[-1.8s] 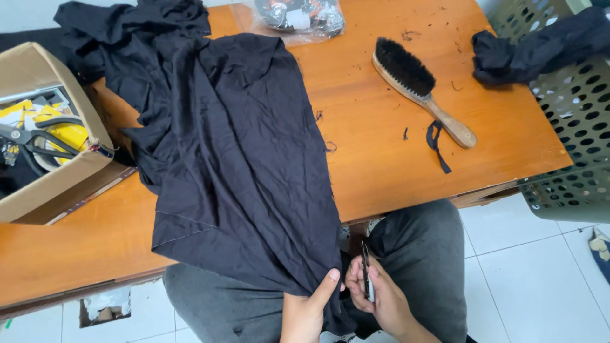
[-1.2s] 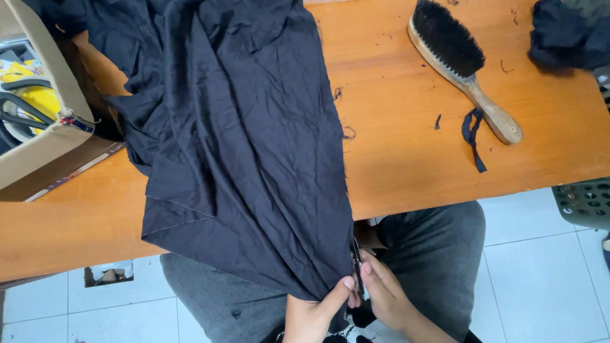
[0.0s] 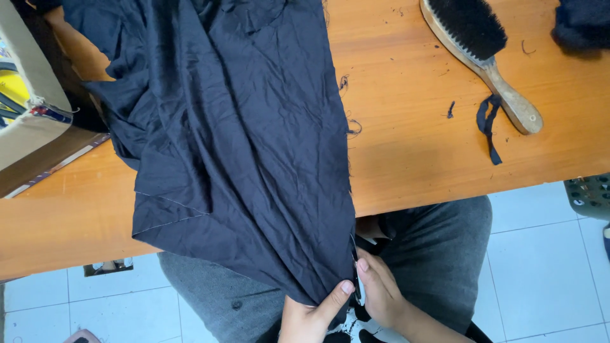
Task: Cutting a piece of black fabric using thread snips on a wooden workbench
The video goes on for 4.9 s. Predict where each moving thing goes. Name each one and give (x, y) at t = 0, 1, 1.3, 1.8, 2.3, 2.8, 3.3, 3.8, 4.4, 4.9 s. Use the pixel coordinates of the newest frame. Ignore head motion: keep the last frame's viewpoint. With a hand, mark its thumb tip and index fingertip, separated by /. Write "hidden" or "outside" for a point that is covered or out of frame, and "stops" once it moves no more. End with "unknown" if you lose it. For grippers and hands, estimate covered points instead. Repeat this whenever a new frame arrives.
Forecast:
left hand: (348, 283)/(338, 254) (337, 280)/(322, 251) (338, 285)/(314, 250) (341, 288)/(321, 256) (340, 289)/(325, 258) (341, 291)/(321, 256) (342, 291)/(325, 257) (341, 292)/(321, 260) (341, 296)/(323, 261) (341, 298)/(316, 261)
right hand: (360, 256)/(328, 241) (361, 259)/(350, 283) (363, 265)/(334, 246) (360, 262)/(327, 245) (358, 260)/(326, 243) (358, 256)/(326, 240) (357, 255)/(325, 237) (361, 254)/(325, 238) (354, 247)/(320, 230) (354, 248)/(324, 230)

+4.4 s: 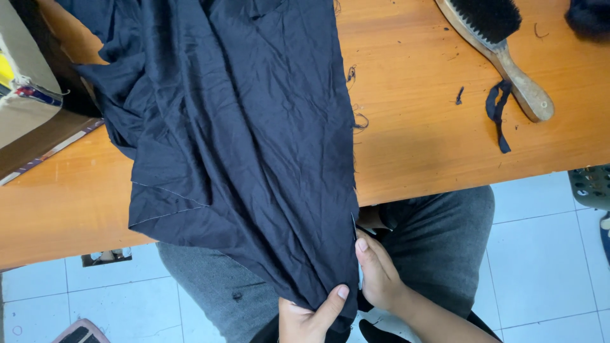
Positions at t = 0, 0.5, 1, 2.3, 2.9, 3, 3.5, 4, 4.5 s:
thread snips: (357, 250) (357, 249) (357, 249) (358, 251) (360, 253) (361, 253) (391, 259) (390, 226) (398, 243)
right hand: (359, 237)/(324, 220) (359, 238)/(327, 220) (361, 239)/(328, 222) (361, 241)/(328, 224) (364, 240)/(329, 221) (366, 242)/(330, 224) (406, 247)/(379, 265) (356, 227)/(376, 238) (383, 241)/(381, 255)

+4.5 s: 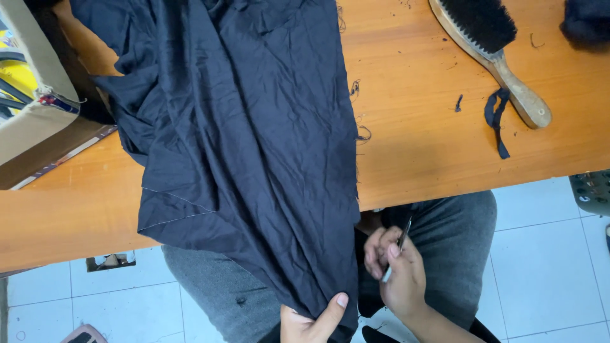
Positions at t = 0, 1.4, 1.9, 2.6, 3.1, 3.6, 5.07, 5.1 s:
thread snips: (399, 246) (359, 255) (357, 246) stops
right hand: (384, 244)/(383, 258) (364, 247)/(333, 228) (361, 241)/(333, 223) (363, 238)/(332, 221) (362, 237)/(331, 221) (362, 237)/(331, 221) (360, 235)/(326, 227) (360, 236)/(326, 226)

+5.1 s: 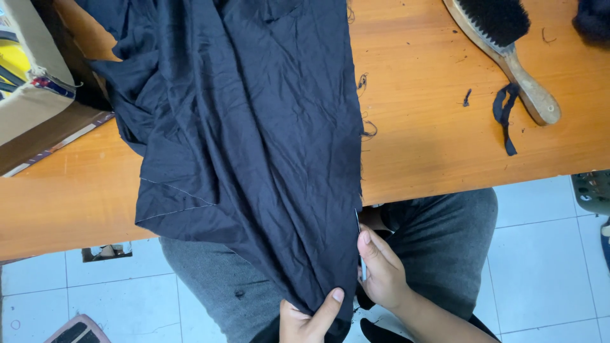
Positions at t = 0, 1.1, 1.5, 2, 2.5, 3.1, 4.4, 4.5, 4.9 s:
large black fabric piece: (251, 107) (250, 108) (250, 108) (246, 109) (250, 112) (256, 117) (260, 121) (261, 120) (256, 117)
thread snips: (360, 243) (359, 242) (371, 250) (390, 232) (425, 236) (431, 240) (422, 251) (423, 264) (430, 282)
left hand: (340, 289)/(336, 266) (345, 299)/(340, 276) (343, 298)/(334, 277) (335, 303)/(339, 309) (335, 268)/(337, 258) (343, 254)/(345, 243) (350, 254)/(349, 264) (353, 252)/(347, 266) (331, 293)/(294, 322)
right hand: (364, 231)/(328, 221) (362, 229)/(329, 220) (378, 241)/(366, 257) (351, 224)/(374, 239) (382, 230)/(403, 246) (393, 238)/(415, 251) (376, 246)/(394, 261) (378, 248)/(407, 270) (385, 253)/(409, 274)

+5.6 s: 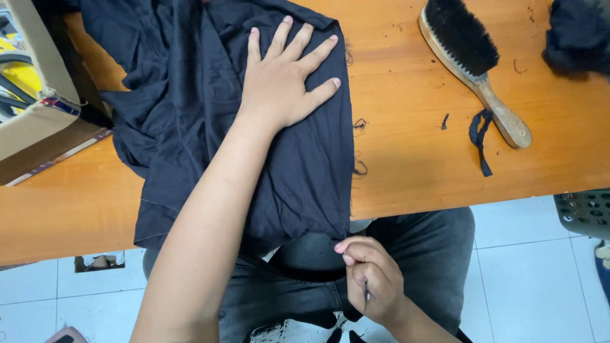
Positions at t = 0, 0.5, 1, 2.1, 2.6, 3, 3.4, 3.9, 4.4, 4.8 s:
thread snips: (367, 291) (368, 315) (364, 331) (386, 241) (398, 255) (393, 247) (434, 275) (416, 247) (402, 248) (407, 252)
right hand: (348, 258)/(359, 282) (348, 278)/(356, 302) (337, 293)/(348, 312) (349, 236)/(375, 251) (363, 242)/(382, 262) (351, 235)/(372, 256) (394, 254)/(409, 280) (377, 238)/(403, 250) (358, 239)/(385, 260) (370, 243)/(391, 263)

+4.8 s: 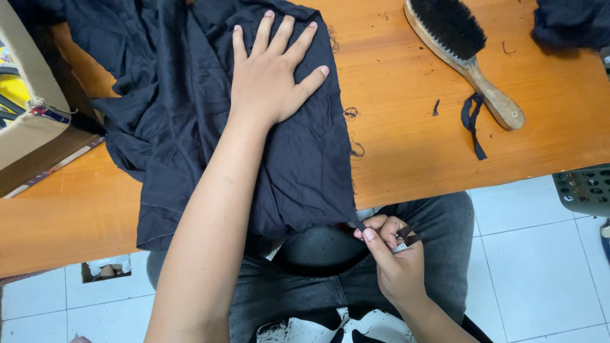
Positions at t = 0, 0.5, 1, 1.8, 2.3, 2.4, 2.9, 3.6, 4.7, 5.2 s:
thread snips: (405, 239) (403, 236) (378, 222) (394, 240) (383, 232) (389, 234) (412, 253) (415, 244) (408, 252) (409, 253)
right hand: (367, 233)/(390, 251) (369, 236)/(390, 247) (356, 216)/(363, 227) (366, 232)/(377, 245) (347, 227)/(369, 238) (349, 226)/(373, 245) (373, 239)/(391, 263) (374, 231)/(395, 256) (369, 240)/(392, 264) (371, 242)/(392, 265)

